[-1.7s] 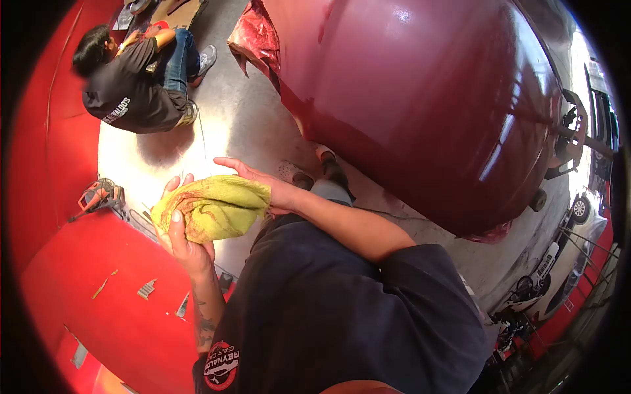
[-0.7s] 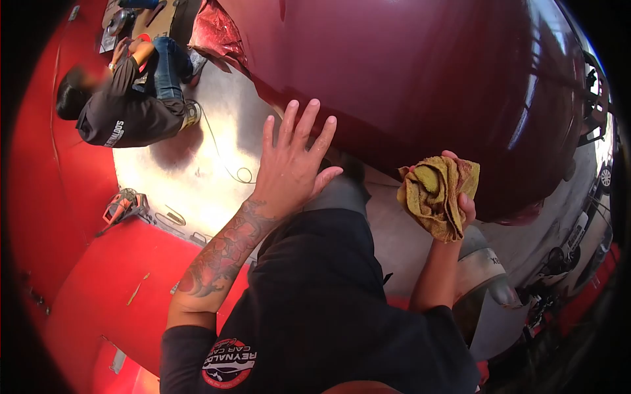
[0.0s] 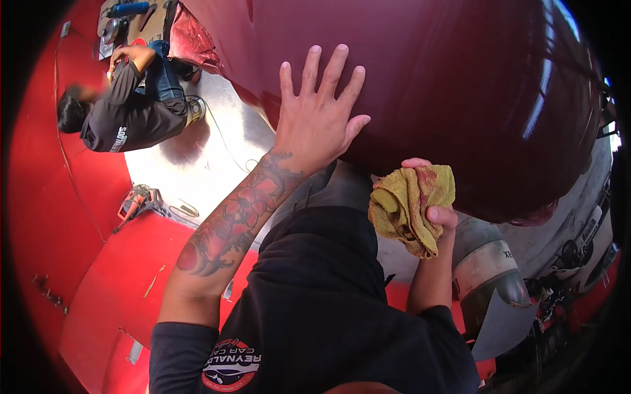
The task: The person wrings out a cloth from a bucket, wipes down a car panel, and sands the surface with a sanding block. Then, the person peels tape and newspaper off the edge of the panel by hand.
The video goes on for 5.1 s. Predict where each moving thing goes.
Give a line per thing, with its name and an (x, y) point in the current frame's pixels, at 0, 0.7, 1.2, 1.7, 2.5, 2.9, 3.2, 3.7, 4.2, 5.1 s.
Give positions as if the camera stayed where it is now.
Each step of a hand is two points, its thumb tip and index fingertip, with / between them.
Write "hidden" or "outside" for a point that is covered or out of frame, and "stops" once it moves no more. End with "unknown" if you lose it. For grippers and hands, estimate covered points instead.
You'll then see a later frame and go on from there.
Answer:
yellow cloth: (409, 212) (407, 208) (419, 205) (467, 122) (477, 103) (476, 102) (475, 101) (476, 90) (257, 111) outside
left hand: (363, 119)/(363, 75) (358, 115)/(357, 72) (344, 173)/(349, 139) (274, 191)/(262, 163) (294, 95)/(281, 57) (293, 109)/(281, 71) (293, 91)/(281, 52) (262, 179)/(246, 150) (232, 203)/(209, 183) (246, 222)/(225, 206)

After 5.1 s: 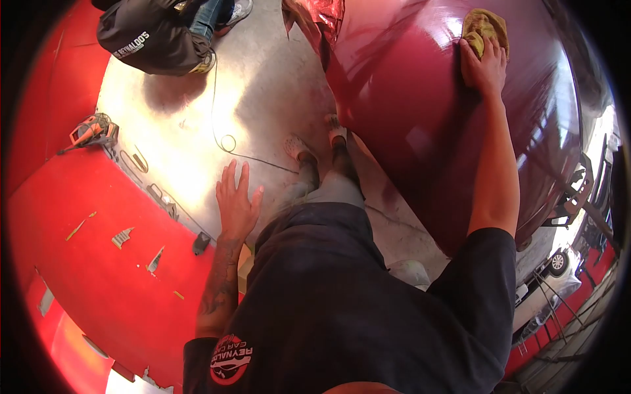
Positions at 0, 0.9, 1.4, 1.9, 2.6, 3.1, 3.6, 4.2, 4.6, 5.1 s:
yellow cloth: (484, 33) (414, 162) (414, 161) (446, 60) (345, 94) outside outside outside outside outside
left hand: (260, 189)/(245, 163) (388, 95)/(399, 69) (384, 102)/(397, 76) (323, 157)/(328, 128) (247, 208)/(229, 190) (237, 214)/(222, 204) (147, 121)/(141, 112) outside outside outside
right hand: (460, 44)/(484, 33) (406, 193)/(409, 174) (406, 191)/(409, 173) (431, 80)/(450, 58) (341, 119)/(333, 90) (352, 26)/outside outside outside outside outside

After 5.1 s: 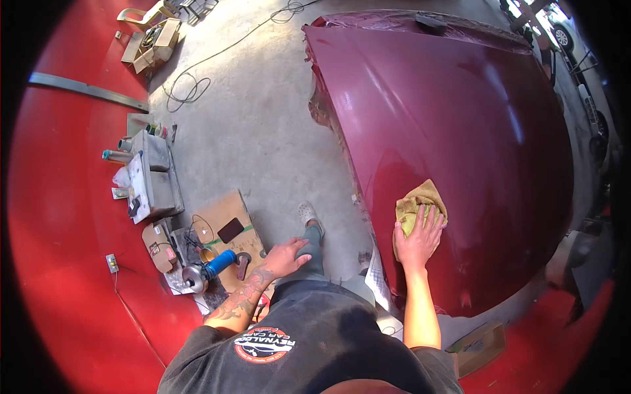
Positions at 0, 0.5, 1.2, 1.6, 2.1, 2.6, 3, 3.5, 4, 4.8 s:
yellow cloth: (419, 209) (349, 73) (266, 7) outside outside outside outside outside outside (227, 9)
gray sandpaper sheet with brown backing: (431, 24) (431, 24) (431, 24) (428, 24) outside outside outside outside outside (233, 34)
gray sanding block: hidden hidden (385, 31) (385, 31) (385, 31) (387, 28) (384, 38) outside outside (246, 42)
left hand: (309, 258)/(305, 242) (224, 209)/(222, 196) (257, 2)/(273, 8) outside outside outside outside outside outside (227, 19)/(238, 30)
right hand: (399, 223)/(424, 203) (332, 81)/(355, 66) outside (435, 24)/(456, 30) outside (382, 24)/(390, 24) (384, 30)/(389, 36) outside outside (230, 28)/(234, 35)

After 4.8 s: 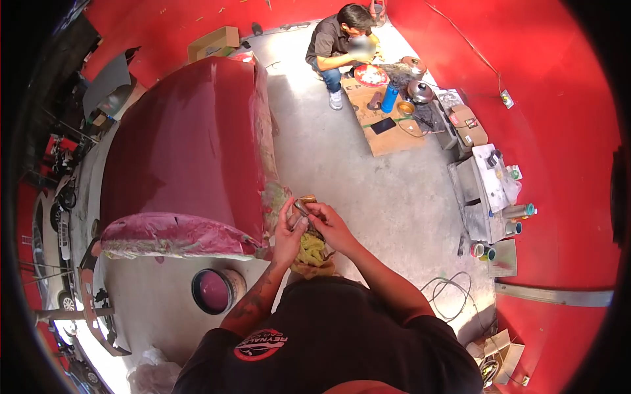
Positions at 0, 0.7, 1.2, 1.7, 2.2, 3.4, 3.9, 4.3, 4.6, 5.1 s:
yellow cloth: (313, 253) (284, 111) (285, 57) (240, 53) (198, 86) (211, 52) (212, 52) (215, 49) (214, 54) (215, 48)
gray sandpaper sheet with brown backing: (306, 205) (284, 73) (284, 28) (268, 15) (261, 5) (195, 35) (182, 50) (186, 50) (186, 48) (200, 46)
gray sanding block: (302, 208) (289, 99) (291, 52) (275, 23) (266, 8) (196, 37) (183, 56) (186, 57) (186, 57) (205, 68)
left hand: (305, 219)/(294, 198) (286, 89)/(282, 82) (282, 44)/(272, 47) (223, 51)/(219, 56) (204, 81)/(193, 91) (216, 49)/(210, 55) (212, 51)/(205, 61) (215, 48)/(207, 59) (214, 54)/(204, 65) (217, 47)/(216, 52)
right hand: (309, 217)/(307, 207) (290, 92)/(291, 88) (288, 42)/(284, 43) (271, 16)/(269, 17) (261, 4)/(261, 6) (194, 36)/(193, 38) (183, 53)/(180, 57) (186, 54)/(183, 58) (187, 52)/(182, 56) (205, 58)/(203, 60)

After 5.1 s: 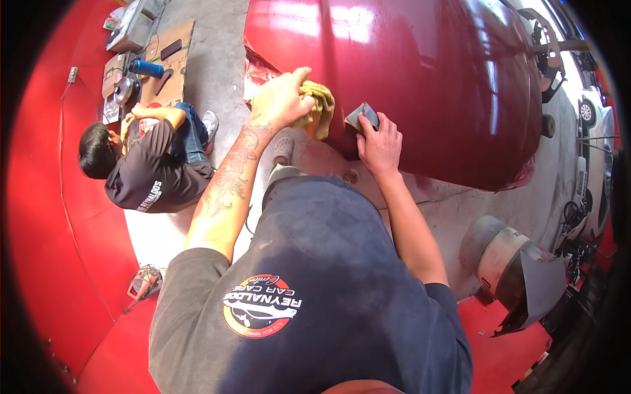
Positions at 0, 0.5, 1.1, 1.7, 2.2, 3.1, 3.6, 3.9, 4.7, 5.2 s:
yellow cloth: (314, 106) (313, 70) stops
gray sandpaper sheet with brown backing: (362, 117) (362, 121) (358, 103) (352, 86) (353, 99) (353, 105) (356, 118) (356, 86) (357, 79) (348, 84)
gray sanding block: (364, 118) (364, 122) (360, 103) (354, 87) (354, 100) (355, 106) (358, 118) (358, 87) (358, 80) (350, 85)
left hand: (308, 97)/(307, 69) (317, 97)/(326, 57) stops
right hand: (360, 135)/(363, 115) (362, 130)/(362, 117) (358, 115)/(357, 101) (351, 109)/(352, 94) (352, 118)/(352, 102) (357, 120)/(355, 106) (360, 130)/(357, 116) (357, 105)/(356, 90) (355, 98)/(360, 85) (350, 107)/(350, 90)

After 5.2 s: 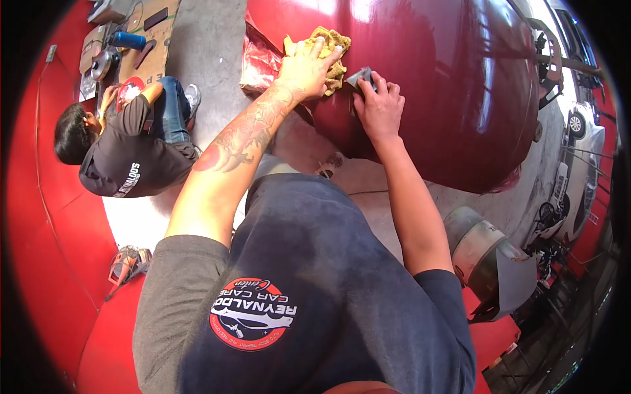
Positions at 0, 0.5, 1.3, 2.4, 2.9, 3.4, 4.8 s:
gray sandpaper sheet with brown backing: (361, 79) (355, 87) (363, 59) (362, 109) (367, 115) (369, 109) (379, 101)
gray sanding block: (363, 80) (357, 88) (364, 60) (364, 110) (369, 116) (371, 110) (381, 102)
right hand: (359, 103)/(362, 86) (360, 109)/(357, 94) (360, 79)/(365, 64) (363, 127)/(363, 108) (371, 130)/(367, 113) (371, 122)/(369, 105) (374, 114)/(379, 99)

